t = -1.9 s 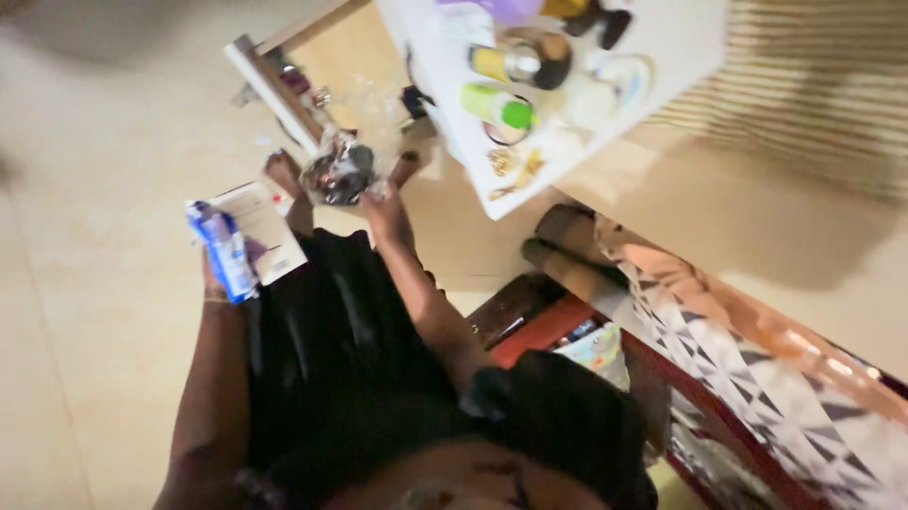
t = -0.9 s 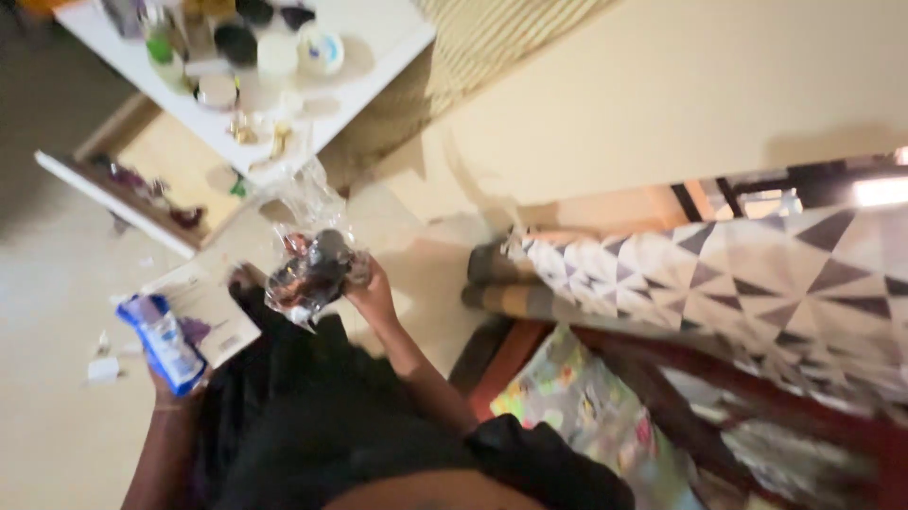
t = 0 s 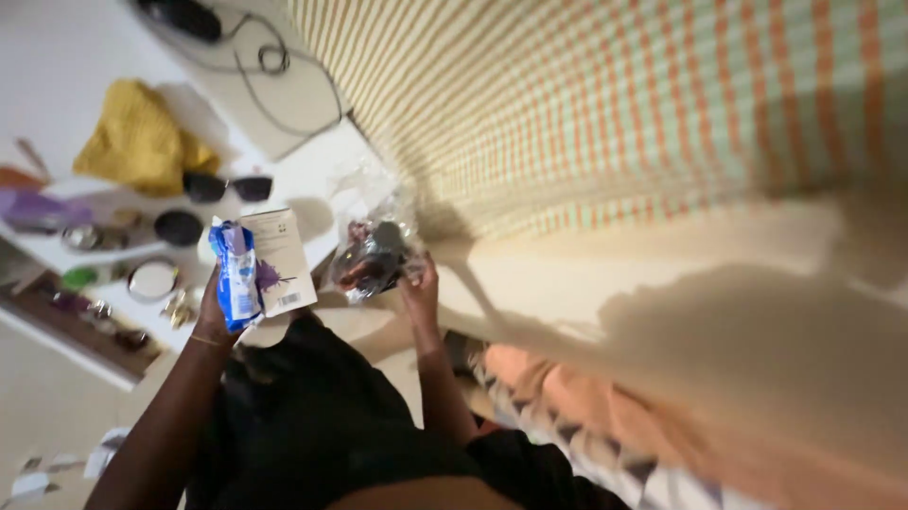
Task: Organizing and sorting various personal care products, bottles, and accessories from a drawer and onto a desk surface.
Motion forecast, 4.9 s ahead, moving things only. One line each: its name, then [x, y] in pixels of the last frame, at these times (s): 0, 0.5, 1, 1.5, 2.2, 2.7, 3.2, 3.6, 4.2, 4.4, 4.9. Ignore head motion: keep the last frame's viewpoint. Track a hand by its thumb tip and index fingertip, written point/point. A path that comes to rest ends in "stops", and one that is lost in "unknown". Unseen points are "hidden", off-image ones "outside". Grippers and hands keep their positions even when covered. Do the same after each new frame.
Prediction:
clear plastic bag of dark accessories: [370, 255] [381, 160] [385, 159] [354, 171] stops
blue packet and white box: [255, 269] [307, 155] [318, 163] [269, 146] stops
green card pack with black wallet: [182, 392] [182, 392] [182, 392] [182, 392] [182, 392] [182, 392] [173, 319] [194, 295] [122, 361] [101, 371] [64, 383]
dark red hair accessory: [130, 339] [130, 339] [130, 339] [130, 339] [130, 339] [130, 339] [130, 339] [130, 339] [130, 339] [130, 339] [147, 324]
left hand: [227, 252]/[251, 253] [289, 148]/[308, 146] [297, 157]/[295, 143] [249, 178]/[242, 162] outside outside outside outside [75, 365]/[54, 357] [81, 369]/[75, 366] [42, 379]/[32, 378]
right hand: [398, 272]/[415, 244] [400, 171]/[416, 147] [402, 163]/[422, 141] [387, 221]/[393, 214] [98, 416]/[95, 423] [122, 341]/[119, 304] [151, 302]/[138, 295] [158, 320]/[154, 311] [118, 343]/[103, 335] [114, 327]/[112, 306] [130, 320]/[123, 301]

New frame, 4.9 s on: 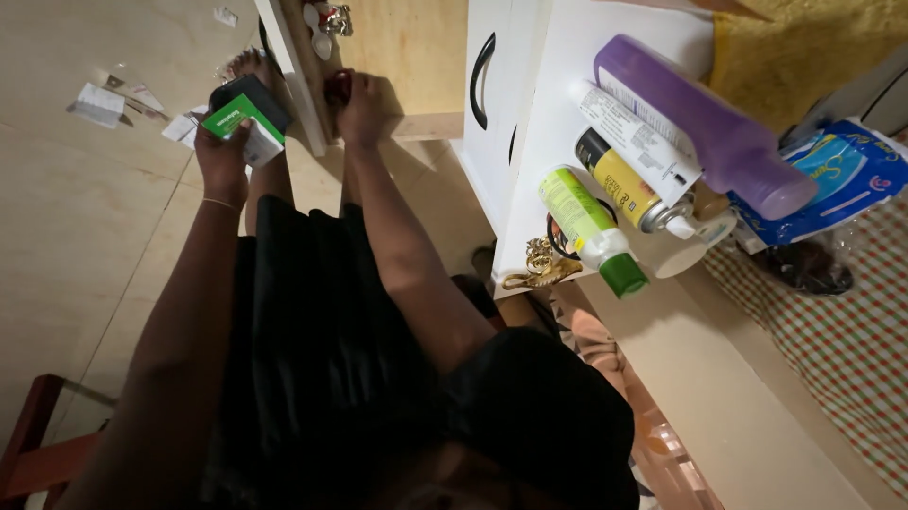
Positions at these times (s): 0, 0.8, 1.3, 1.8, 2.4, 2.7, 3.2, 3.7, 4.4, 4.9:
green card pack with black wallet: [248, 120] [229, 129] [233, 135] [287, 121] [256, 110] [243, 88] [231, 83] [218, 104] [293, 162] [586, 192]
dark red hair accessory: [339, 89] [321, 92] [320, 110] [302, 97] hidden hidden hidden hidden hidden hidden
bunch of small silver and blue trinkets: [331, 20] [331, 20] [331, 20] [331, 20] [331, 20] [331, 20] hidden hidden [407, 175] [711, 218]
left hand: [250, 122]/[238, 111] [232, 134]/[217, 120] [236, 133]/[223, 119] [289, 113]/[295, 93] [264, 101]/[258, 81] [259, 91]/[256, 69] [239, 78]/[239, 63] [224, 99]/[222, 85] [305, 171]/[302, 147] [622, 233]/[625, 197]
right hand: [345, 91]/[355, 65] [317, 105]/[325, 77] [328, 123]/[329, 89] [315, 98]/[302, 89] [340, 83]/[324, 69] [319, 48]/[321, 36] outside unknown

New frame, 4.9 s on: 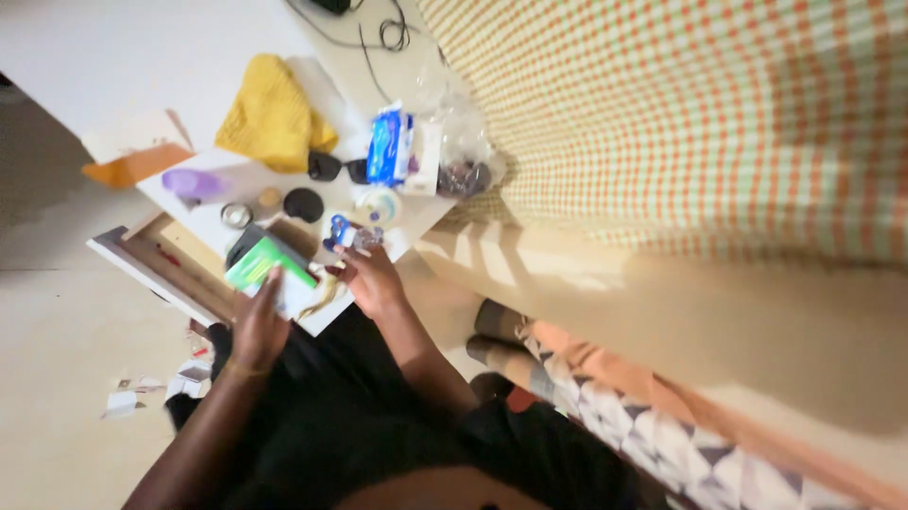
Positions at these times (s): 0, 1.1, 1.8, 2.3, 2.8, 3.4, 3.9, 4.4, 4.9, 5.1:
green card pack with black wallet: [272, 266] [226, 136] stops
bunch of small silver and blue trinkets: [350, 237] [286, 154] hidden hidden hidden hidden hidden hidden hidden hidden
small red stick with white scrap: [169, 256] hidden hidden hidden hidden [97, 241] [116, 251] [133, 260] [79, 309] [60, 316]
left hand: [276, 275]/[274, 257] [197, 290]/[176, 271] outside outside outside outside outside outside [55, 325]/[61, 315] [55, 325]/[52, 317]
right hand: [340, 250]/[346, 226] [244, 274]/[236, 266] [107, 271]/[82, 252] [101, 270]/[76, 256] [99, 261]/[79, 253] [112, 241]/[107, 238] [156, 276]/[143, 274] [146, 264]/[147, 262] [94, 312]/[96, 307] [71, 316]/[69, 315]

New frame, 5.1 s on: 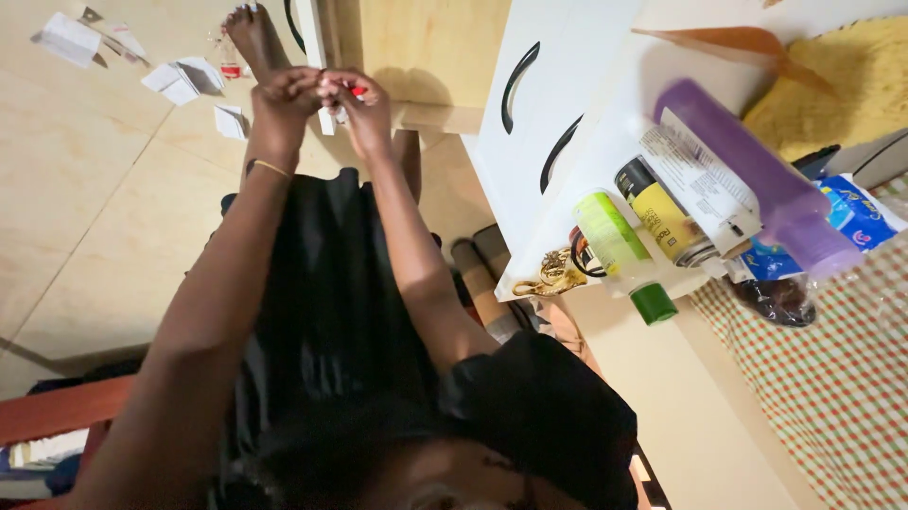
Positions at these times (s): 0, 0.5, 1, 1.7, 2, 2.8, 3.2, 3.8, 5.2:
small red stick with white scrap: [352, 98] [326, 99] [303, 98] [293, 99] [315, 86] [361, 59] [374, 78] [348, 83] [277, 93]
left hand: [323, 88]/[323, 73] [254, 78]/[260, 69] [242, 88]/[253, 79] [233, 96]/[248, 89] [240, 96]/[254, 89] [262, 103]/[278, 97] [258, 112]/[272, 105] [307, 115]/[295, 92] [273, 100]/[288, 112]
right hand: [333, 77]/[328, 70] [300, 82]/[294, 71] [277, 89]/[271, 74] [268, 82]/[253, 78] [281, 87]/[268, 76] [366, 53]/[359, 43] [359, 78]/[361, 70] [372, 61]/[335, 48] [308, 52]/[265, 38]

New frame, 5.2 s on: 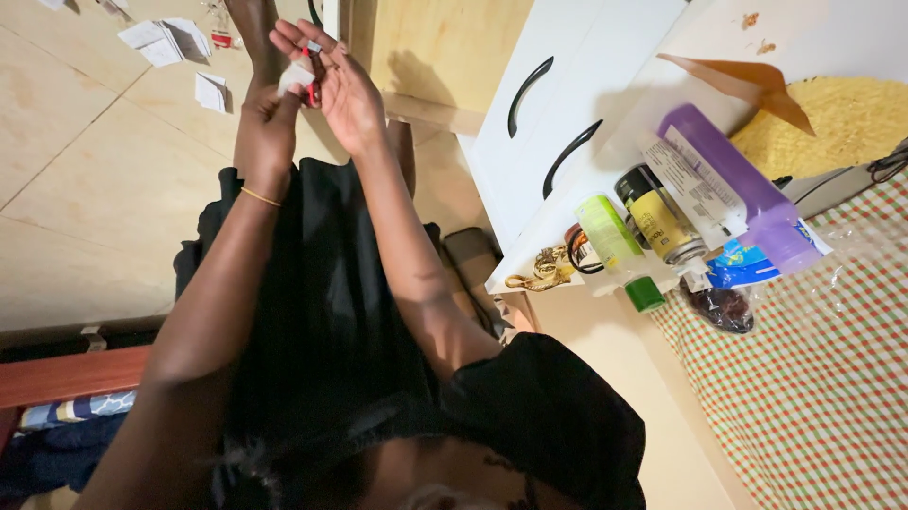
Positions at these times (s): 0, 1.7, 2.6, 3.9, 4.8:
small red stick with white scrap: [304, 81] hidden outside stops
small orange jar of gold jewelry: [582, 246] hidden hidden [636, 294] [559, 298]
round cream jar lid: [602, 280] hidden hidden [644, 291] [638, 318]
left hand: [297, 86]/[308, 99] [256, 142]/[267, 139] [476, 224]/[481, 217] [589, 254]/[589, 246] [553, 234]/[569, 263]
right hand: [344, 45]/[300, 22] outside [543, 290]/[540, 281] [600, 270]/[638, 266] [600, 294]/[643, 269]

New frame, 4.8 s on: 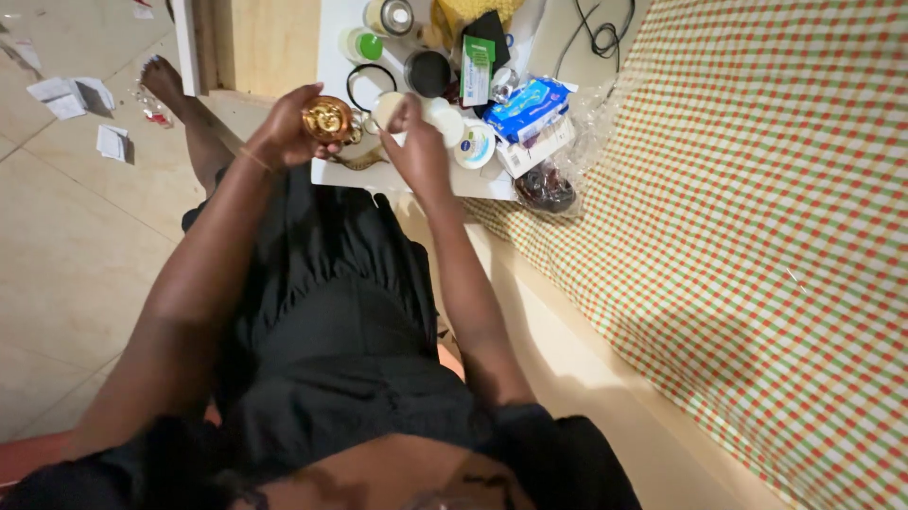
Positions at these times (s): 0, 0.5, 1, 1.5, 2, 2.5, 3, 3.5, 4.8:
small orange jar of gold jewelry: [326, 120] [318, 116] [316, 114] [240, 103] [196, 69] [121, 70] [112, 63] [102, 52] [172, 22]
round cream jar lid: [390, 111] [391, 75] [391, 75] [391, 75] hidden hidden hidden hidden hidden
left hand: [321, 83]/[351, 117] [304, 81]/[340, 108] [290, 82]/[329, 86] [211, 78]/[245, 69] [171, 43]/[196, 33] [89, 45]/[112, 27] [77, 39]/[99, 23] [65, 26]/[87, 10] outside
right hand: [379, 130]/[403, 93] [379, 132]/[367, 101] [349, 115]/[340, 104] [242, 112]/[230, 104] [257, 42]/[258, 35] [224, 53]/[223, 51] [225, 50]/[216, 38] [219, 49]/[212, 48] [210, 25]/[201, 21]

